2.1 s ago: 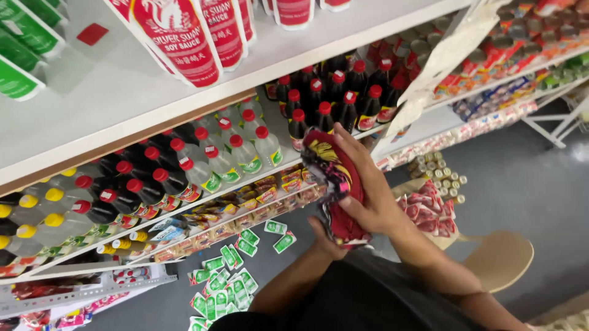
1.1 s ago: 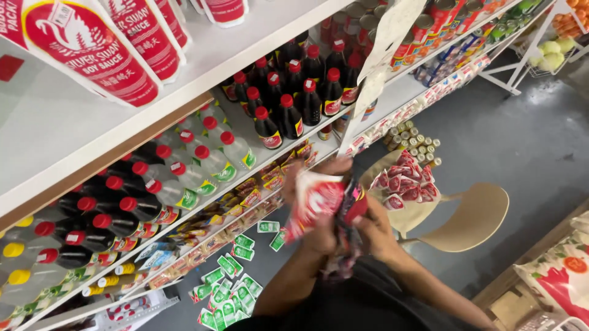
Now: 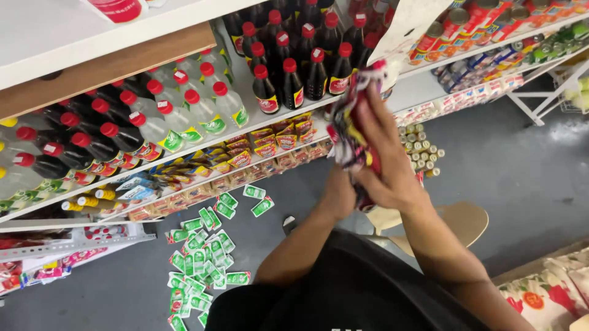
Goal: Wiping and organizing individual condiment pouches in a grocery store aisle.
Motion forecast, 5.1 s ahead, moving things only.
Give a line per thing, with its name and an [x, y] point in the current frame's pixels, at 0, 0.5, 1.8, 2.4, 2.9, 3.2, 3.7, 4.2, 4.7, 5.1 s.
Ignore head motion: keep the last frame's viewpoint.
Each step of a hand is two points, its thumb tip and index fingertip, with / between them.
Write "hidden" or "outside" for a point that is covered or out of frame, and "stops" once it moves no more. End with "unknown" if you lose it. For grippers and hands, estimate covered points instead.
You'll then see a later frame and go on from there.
maroon patterned wiping cloth: [356, 133] [342, 157] [334, 202] [338, 203] [305, 126] [319, 189] [315, 171] [331, 182] [359, 110] [300, 165]
red and white soy sauce pouch: [310, 137] [298, 144] [264, 140] [267, 137] [292, 134] [277, 142] [270, 144] [306, 144] [292, 139] [268, 118]
left hand: [345, 160]/[354, 150] [310, 155]/[304, 118] [284, 134]/[281, 109] [285, 134]/[279, 111] [299, 151]/[314, 133] [248, 141]/[283, 125] [254, 138]/[220, 90] [287, 147]/[283, 96] [278, 140]/[300, 134] [261, 139]/[284, 122]
right hand: [350, 161]/[352, 112] [320, 165]/[338, 138] [338, 169]/[330, 160] [327, 182]/[326, 180] [325, 151]/[306, 114] [318, 173]/[312, 134] [302, 181]/[295, 159] [306, 177]/[308, 146] [351, 144]/[356, 109] [308, 210]/[288, 171]

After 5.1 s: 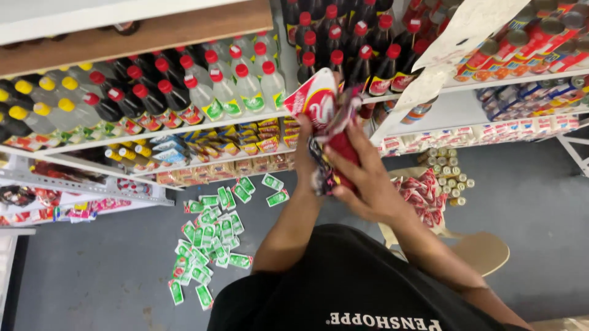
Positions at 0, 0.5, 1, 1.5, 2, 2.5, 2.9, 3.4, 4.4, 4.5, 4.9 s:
maroon patterned wiping cloth: [338, 147] [360, 186] [380, 214] [384, 93] outside [343, 2] [345, 9] [342, 15] [399, 215] [416, 222] [433, 233]
red and white soy sauce pouch: [315, 103] [329, 150] [352, 183] [358, 20] outside outside outside outside hidden hidden hidden
left hand: [305, 120]/[328, 110] [326, 171]/[323, 146] [335, 181]/[361, 174] [333, 57]/[321, 25] outside outside outside [309, 3]/outside [372, 188]/[368, 186] [375, 193]/[372, 191] [384, 190]/[384, 193]
right hand: [335, 190]/[325, 150] [348, 195]/[361, 148] [367, 207]/[362, 184] [359, 56]/[362, 42] outside outside outside outside [399, 194]/[399, 191] [420, 195]/[417, 196] [428, 210]/[433, 206]

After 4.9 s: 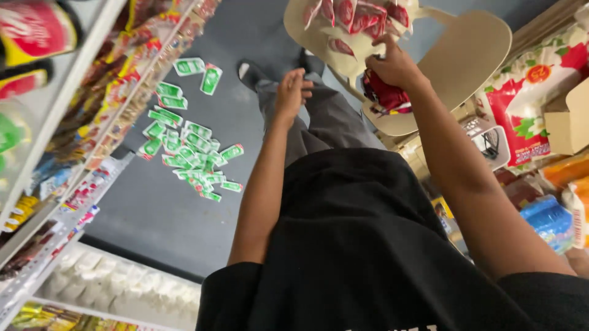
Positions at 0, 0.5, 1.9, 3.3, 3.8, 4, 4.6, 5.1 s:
maroon patterned wiping cloth: [387, 92] [367, 79] [175, 247] outside outside outside outside outside
red and white soy sauce pouch: [341, 46] [348, 38] hidden hidden outside [109, 285] [166, 203] [173, 289]
left hand: [299, 74]/[303, 71] [297, 59]/[302, 57] [173, 193]/[190, 155] [74, 257]/[99, 202] [87, 308]/[68, 263] [142, 275]/[146, 221] [172, 223]/[180, 183] [181, 298]/[175, 251]
right hand: [371, 61]/[377, 44] [352, 46]/[351, 41] [174, 245]/[109, 228] outside outside outside outside outside

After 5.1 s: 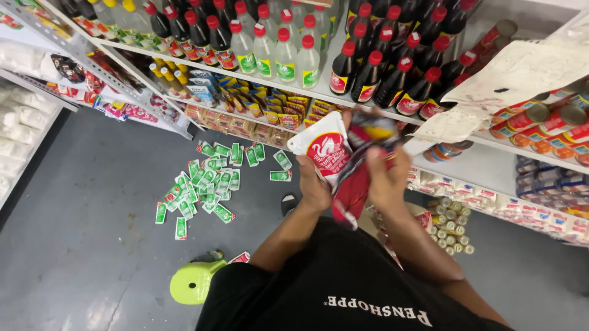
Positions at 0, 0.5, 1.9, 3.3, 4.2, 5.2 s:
maroon patterned wiping cloth: [363, 165] [369, 177] [306, 96] [354, 131] [336, 146] [307, 132]
red and white soy sauce pouch: [325, 150] [340, 139] [304, 65] [376, 89] [372, 77] [287, 65]
left hand: [300, 160]/[321, 149] [327, 156]/[349, 124] [296, 79]/[303, 63] [356, 93]/[395, 81] [349, 76]/[393, 51] [274, 56]/[302, 43]
right hand: [354, 153]/[358, 143] [366, 161]/[379, 148] [301, 80]/[315, 67] [361, 105]/[388, 51] [345, 119]/[363, 68] [314, 103]/[333, 60]

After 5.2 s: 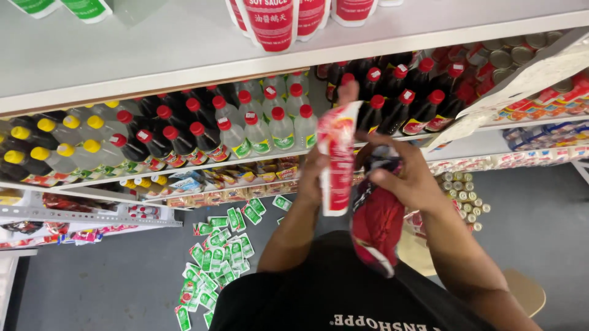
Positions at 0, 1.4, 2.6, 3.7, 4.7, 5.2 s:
maroon patterned wiping cloth: [377, 211] hidden [443, 222] [438, 236] [346, 175] [341, 167]
red and white soy sauce pouch: [338, 158] [357, 17] stops
red and white soy sauce pouch: hidden hidden hidden [405, 207] [358, 164] [322, 132]
left hand: [320, 154]/[343, 129] [352, 66]/[349, 39] [440, 221]/[448, 203] [400, 205]/[394, 209] [331, 150]/[320, 132] [310, 144]/[323, 136]

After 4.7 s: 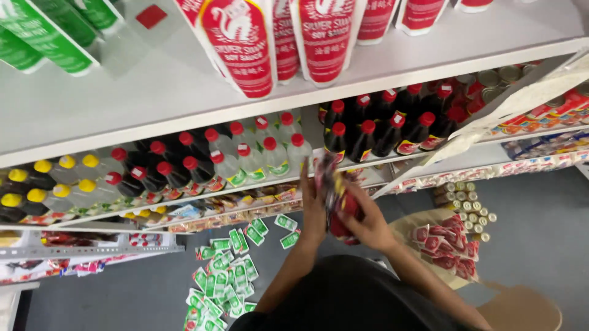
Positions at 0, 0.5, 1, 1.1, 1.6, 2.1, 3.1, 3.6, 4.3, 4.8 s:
maroon patterned wiping cloth: [339, 202] [329, 201] [320, 215] [330, 207] [367, 253] [435, 276] [449, 239] [461, 249] [432, 236] [429, 243]
red and white soy sauce pouch: [352, 188] [310, 159] [300, 178] [316, 179] [352, 176] [394, 203] [378, 202] [414, 206] [380, 157] [377, 164]
left hand: [320, 179]/[308, 161] [299, 174]/[313, 163] [276, 173]/[324, 140] [290, 181]/[331, 157] [319, 182]/[361, 157] [381, 208]/[388, 144] [369, 213]/[378, 189] [397, 201]/[394, 165] [360, 187]/[391, 164] [360, 191]/[394, 167]
right hand: [340, 213]/[347, 180] [318, 216]/[326, 180] [315, 230]/[309, 194] [322, 223]/[318, 189] [366, 269]/[353, 239] [429, 283]/[417, 266] [435, 231]/[424, 188] [444, 240]/[463, 194] [430, 239]/[429, 205] [423, 252]/[422, 209]

